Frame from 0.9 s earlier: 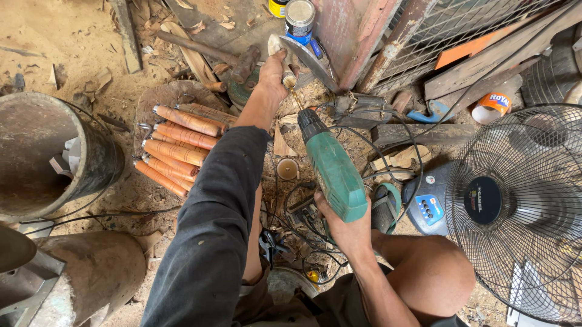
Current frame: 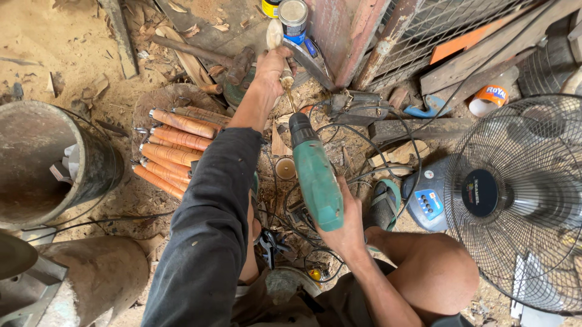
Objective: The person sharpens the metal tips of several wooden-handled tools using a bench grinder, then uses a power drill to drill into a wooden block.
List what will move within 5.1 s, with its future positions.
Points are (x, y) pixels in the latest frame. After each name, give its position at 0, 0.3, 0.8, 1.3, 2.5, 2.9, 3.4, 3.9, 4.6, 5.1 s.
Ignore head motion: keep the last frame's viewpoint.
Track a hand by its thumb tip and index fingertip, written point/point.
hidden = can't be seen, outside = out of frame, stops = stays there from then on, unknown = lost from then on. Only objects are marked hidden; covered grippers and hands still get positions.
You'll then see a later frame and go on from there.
green power drill: (316, 177) (339, 169) (327, 173) (310, 186) (321, 179) (303, 190) (300, 187) (300, 183) (297, 185) (311, 175)
pale wooden handle with metal ferrule: (280, 55) (273, 51) (273, 50) (278, 45) (276, 43) (274, 45) (274, 46) (280, 39) (276, 43) (275, 41)
left hand: (288, 49)/(289, 51) (276, 42)/(281, 43) (283, 41)/(285, 42) (288, 42)/(290, 42) (288, 28)/(287, 30) (285, 34)/(280, 32) (287, 35)/(281, 31) (291, 32)/(287, 29) (292, 29)/(291, 31) (287, 25)/(288, 25)
right hand: (316, 206)/(332, 176) (322, 201)/(328, 193) (313, 202)/(320, 196) (316, 211)/(328, 181) (314, 210)/(321, 197) (314, 218)/(327, 180) (307, 215)/(324, 178) (306, 216)/(321, 181) (304, 215)/(317, 174) (306, 205)/(312, 183)

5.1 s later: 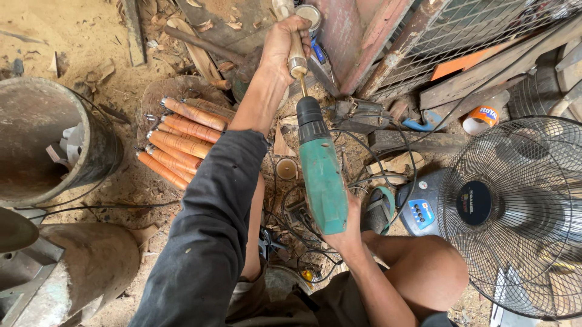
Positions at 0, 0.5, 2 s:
green power drill: (321, 172) (326, 174) (311, 179)
right hand: (314, 201)/(321, 179) (310, 202)/(314, 201) (303, 209)/(308, 185)

